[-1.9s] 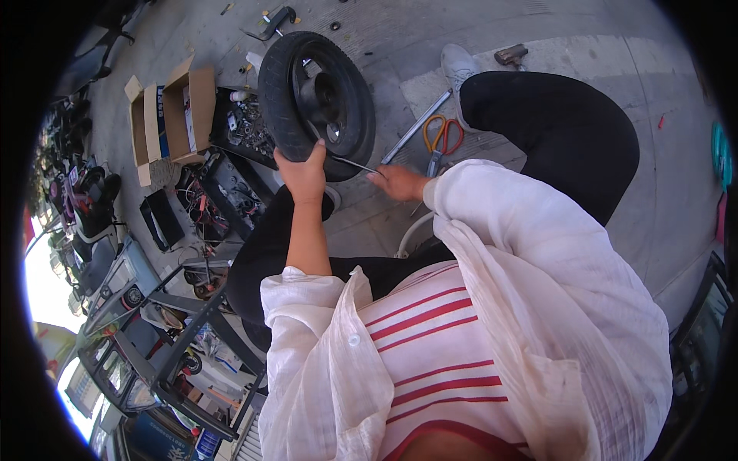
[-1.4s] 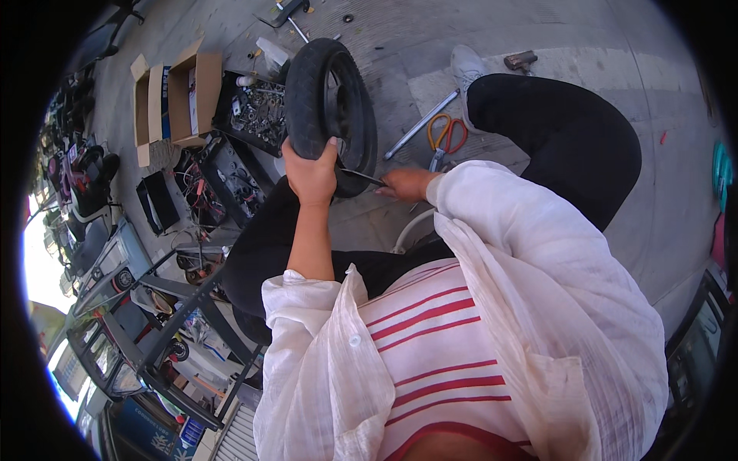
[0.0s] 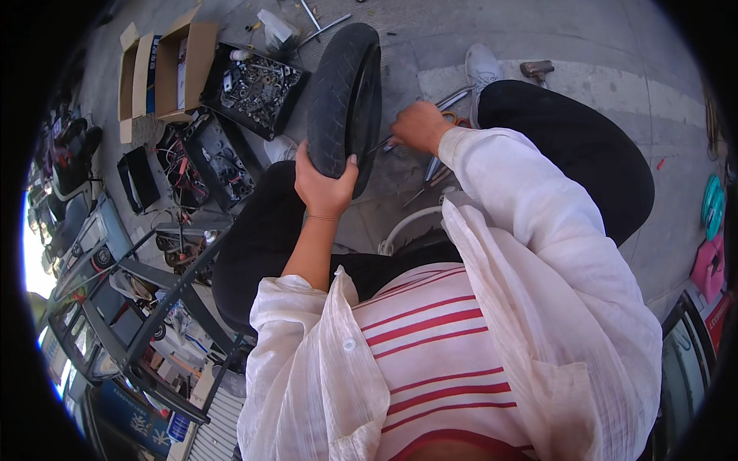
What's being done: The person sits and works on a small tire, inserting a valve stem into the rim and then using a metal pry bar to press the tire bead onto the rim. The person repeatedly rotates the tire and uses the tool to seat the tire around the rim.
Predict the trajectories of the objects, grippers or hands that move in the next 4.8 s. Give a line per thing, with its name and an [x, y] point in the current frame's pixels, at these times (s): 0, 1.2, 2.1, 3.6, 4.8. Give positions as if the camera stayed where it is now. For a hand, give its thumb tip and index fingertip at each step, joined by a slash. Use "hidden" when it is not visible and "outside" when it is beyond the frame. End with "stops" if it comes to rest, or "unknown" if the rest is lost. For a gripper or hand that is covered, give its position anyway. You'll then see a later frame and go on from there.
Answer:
small black tire on rim: [345, 109] [330, 96] [336, 84] [330, 79] [342, 113]
flat metal pry bar: [400, 137] [386, 159] [386, 167] [405, 159] [466, 56]
left hand: [351, 157]/[307, 138] [312, 120]/[278, 111] [324, 91]/[285, 85] [312, 63]/[270, 69] [328, 117]/[282, 96]
right hand: [394, 144]/[406, 134] [375, 162]/[392, 163] [375, 165]/[388, 171] [395, 160]/[401, 162] outside/[418, 5]

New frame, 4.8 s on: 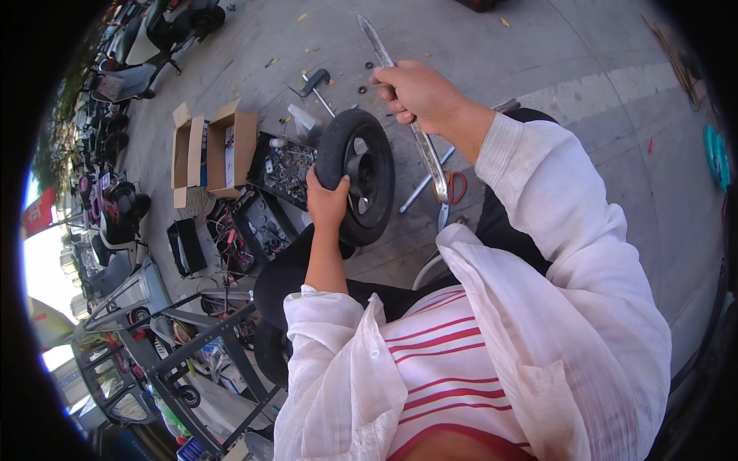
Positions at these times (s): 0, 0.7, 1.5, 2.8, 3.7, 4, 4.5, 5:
small black tire on rim: [356, 175] [357, 179] [368, 203] [338, 182] [343, 183] [348, 187] stops
flat metal pry bar: [406, 106] [404, 97] [404, 92] [352, 209] [351, 208] [365, 202] [356, 200] [358, 202]
left hand: [346, 178]/[313, 166] [348, 182]/[316, 182] [359, 186]/[340, 180] [280, 191]/[299, 187] [295, 203]/[310, 204] [310, 193]/[314, 190] [309, 200]/[313, 199] [333, 197]/[315, 201]
right hand: [373, 74]/[373, 85] [370, 71]/[381, 87] [370, 63]/[381, 76] [332, 203]/[331, 208] [332, 208]/[328, 208] [345, 200]/[342, 197] [342, 203]/[340, 198] [339, 206]/[336, 199]

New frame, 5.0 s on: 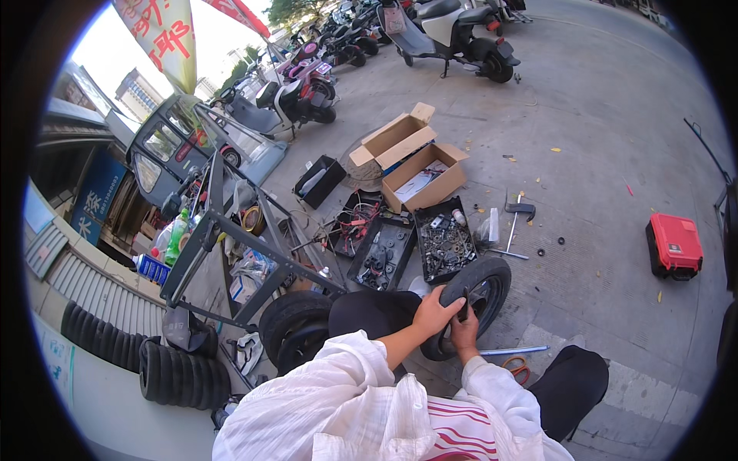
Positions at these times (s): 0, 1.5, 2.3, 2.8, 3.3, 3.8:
flat metal pry bar: [464, 319] [469, 326] [475, 323] [481, 320] [484, 323] [463, 326]
left hand: [460, 301]/[444, 288] [471, 312]/[452, 288] [491, 298]/[468, 283] [491, 307]/[472, 289] [449, 270]/[453, 289] [421, 265]/[428, 277]
right hand: [452, 307]/[455, 301] [462, 312]/[457, 311] [494, 294]/[473, 301] [503, 295]/[479, 297] [484, 297]/[468, 309] [457, 308]/[446, 313]

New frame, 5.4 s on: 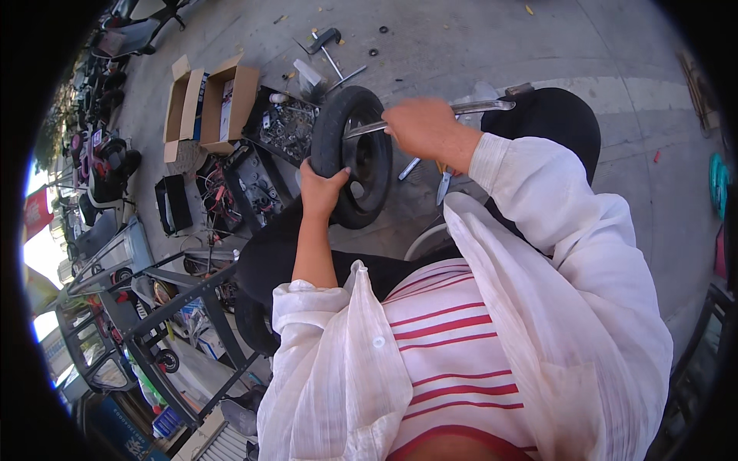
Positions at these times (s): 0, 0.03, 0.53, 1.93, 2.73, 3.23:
flat metal pry bar: [427, 115] [428, 115] [395, 115] [363, 85] [364, 104] [387, 116]
left hand: [346, 170]/[311, 154] [346, 172]/[313, 157] [330, 183]/[316, 174] [321, 175]/[311, 166] stops
right hand: [394, 131]/[399, 131] [398, 132]/[401, 131] [375, 149]/[371, 144] [347, 91]/[356, 98] [349, 102]/[349, 117] [387, 103]/[374, 115]

